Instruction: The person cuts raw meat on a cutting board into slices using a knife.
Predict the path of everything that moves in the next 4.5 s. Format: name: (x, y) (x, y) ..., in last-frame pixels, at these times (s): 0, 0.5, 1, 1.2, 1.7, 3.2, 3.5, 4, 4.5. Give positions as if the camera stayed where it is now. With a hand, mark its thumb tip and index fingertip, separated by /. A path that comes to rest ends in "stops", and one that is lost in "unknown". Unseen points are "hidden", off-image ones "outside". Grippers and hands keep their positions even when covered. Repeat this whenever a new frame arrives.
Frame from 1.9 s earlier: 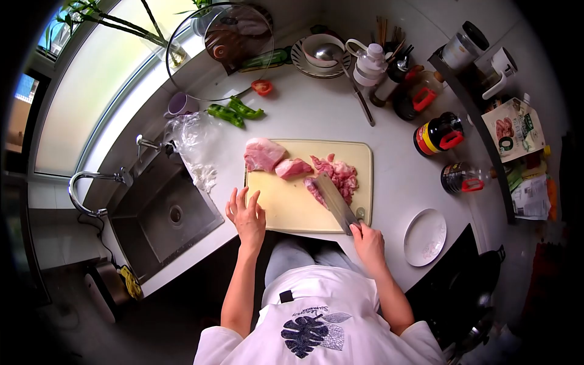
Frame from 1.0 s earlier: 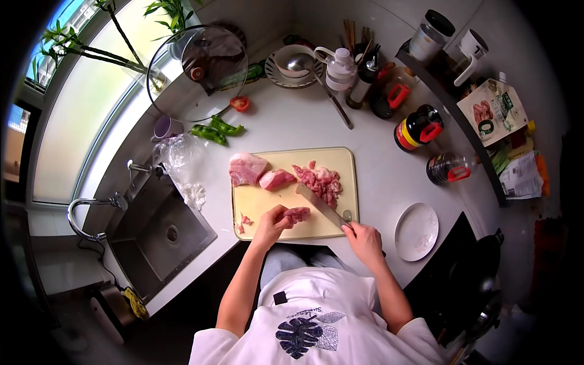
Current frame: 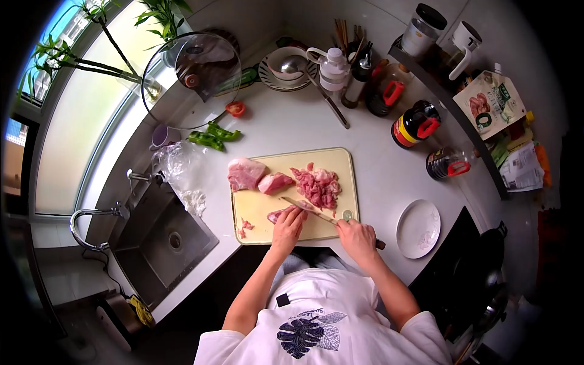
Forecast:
kitchen cleaver with wooden handle: (321, 216) (327, 221) (320, 217) (311, 210) (328, 224) (325, 227) (312, 217) (313, 212) (326, 229)
right hand: (336, 227)/(342, 227) (345, 233)/(348, 231) (342, 230)/(343, 226) (331, 222)/(333, 219) (345, 236)/(348, 232) (347, 237)/(345, 226) (335, 230)/(333, 219) (328, 223)/(332, 220) (343, 242)/(348, 239)

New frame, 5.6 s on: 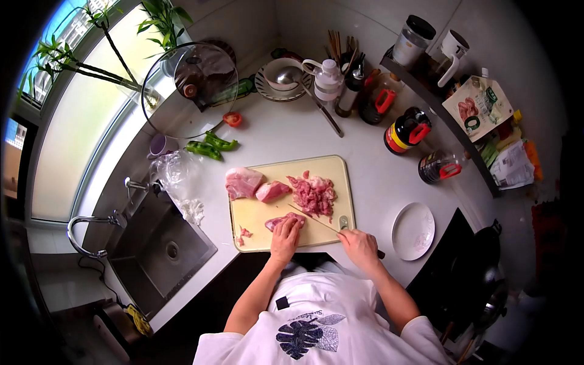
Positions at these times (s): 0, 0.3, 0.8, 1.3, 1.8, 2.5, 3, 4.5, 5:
kitchen cleaver with wooden handle: (324, 225) (319, 232) (313, 226) (328, 221) (304, 226) (320, 218) (322, 218) (307, 217) (314, 219)
right hand: (339, 236)/(344, 236) (335, 244)/(340, 242) (328, 238)/(333, 237) (345, 235)/(351, 239) (318, 237)/(325, 238) (333, 226)/(341, 230) (335, 229)/(341, 234) (326, 228)/(327, 227) (330, 232)/(333, 231)

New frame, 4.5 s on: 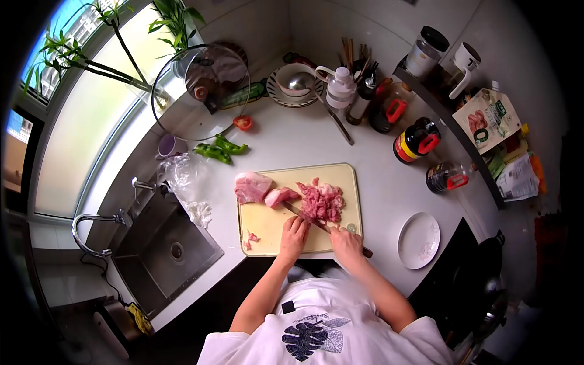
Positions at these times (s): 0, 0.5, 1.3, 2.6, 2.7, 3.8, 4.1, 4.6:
kitchen cleaver with wooden handle: (316, 224) (322, 226) (309, 222) (327, 236) (314, 228) (327, 228) (322, 235) (316, 230)
left hand: (307, 228)/(307, 220) (306, 231)/(308, 220) (306, 230)/(305, 222) (302, 233)/(304, 221) stops
right hand: (334, 235)/(334, 234) (337, 239)/(341, 238) (325, 233)/(330, 234) (340, 250)/(346, 250) (327, 240)/(333, 240) (341, 242)/(345, 243) (337, 249)/(342, 250) (332, 243)/(337, 244)

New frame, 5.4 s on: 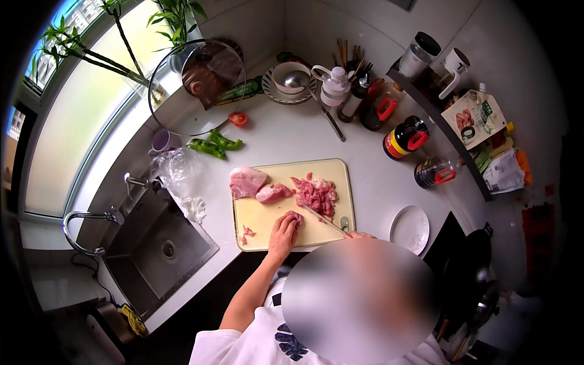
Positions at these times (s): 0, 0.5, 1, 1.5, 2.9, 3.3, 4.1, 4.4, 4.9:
kitchen cleaver with wooden handle: (332, 224) (320, 232) (316, 227) (311, 225) (316, 226) (329, 225) (305, 223) (304, 220) (322, 218)
right hand: (344, 237)/(349, 239) (334, 244)/(340, 244) (334, 240)/(336, 239) (327, 237)/(331, 237) (335, 237)/(337, 239) (342, 237)/(348, 241) (325, 232)/(326, 232) (321, 230)/(325, 231) (336, 230)/(341, 234)

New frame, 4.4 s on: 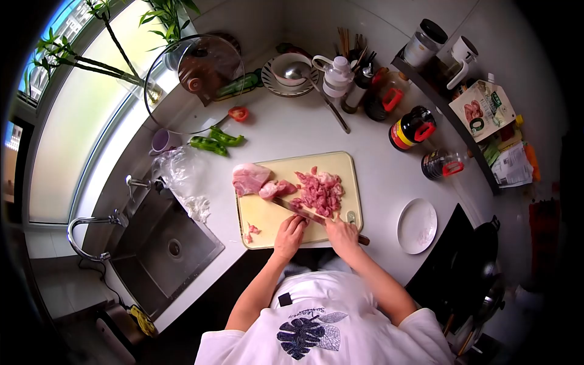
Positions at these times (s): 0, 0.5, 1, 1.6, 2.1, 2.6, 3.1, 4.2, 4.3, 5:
kitchen cleaver with wooden handle: (310, 216) (328, 214) (315, 222) (306, 218) (321, 226) (308, 221) (306, 215) (327, 229) (324, 228) (322, 222)
left hand: (301, 230)/(305, 220) (295, 236)/(299, 224) (303, 230)/(304, 221) (303, 232)/(307, 221) (300, 232)/(303, 222) (301, 233)/(303, 223) (300, 232)/(305, 221) (299, 233)/(300, 223) (300, 233)/(302, 223) (295, 224)/(291, 215)
right hand: (328, 226)/(331, 227) (342, 227)/(347, 230) (333, 231)/(337, 231) (324, 229)/(331, 229) (337, 236)/(343, 235) (330, 228)/(330, 229) (321, 226)/(327, 225) (346, 238)/(345, 238) (346, 238)/(346, 239) (336, 234)/(343, 236)

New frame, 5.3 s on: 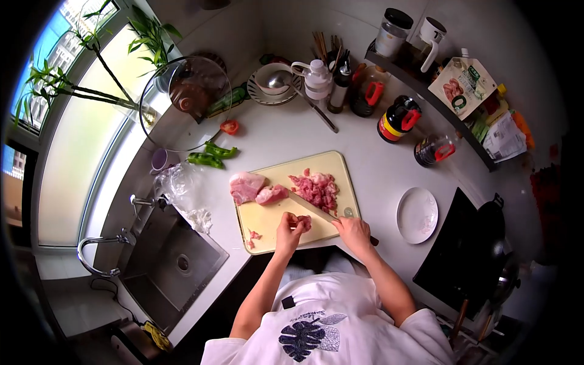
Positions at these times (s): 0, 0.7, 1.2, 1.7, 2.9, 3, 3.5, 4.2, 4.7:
kitchen cleaver with wooden handle: (318, 212) (317, 222) (304, 214) (305, 212) (321, 218) (310, 217) (316, 222) (322, 224) (333, 219)
small strip of raw meat: (302, 223) (297, 217) (294, 217) (296, 215) (294, 217) (294, 216) (295, 216) (294, 214) (295, 220)
left hand: (304, 223)/(298, 221) (302, 230)/(302, 216) (302, 230)/(302, 216) (300, 231)/(300, 218) stops
right hand: (333, 222)/(340, 226) (331, 233)/(337, 232) (317, 224)/(324, 225) (322, 224)/(329, 223) (335, 229)/(342, 229) (322, 227)/(331, 227) (330, 231)/(338, 232) (336, 233)/(344, 234) (349, 229)/(357, 231)

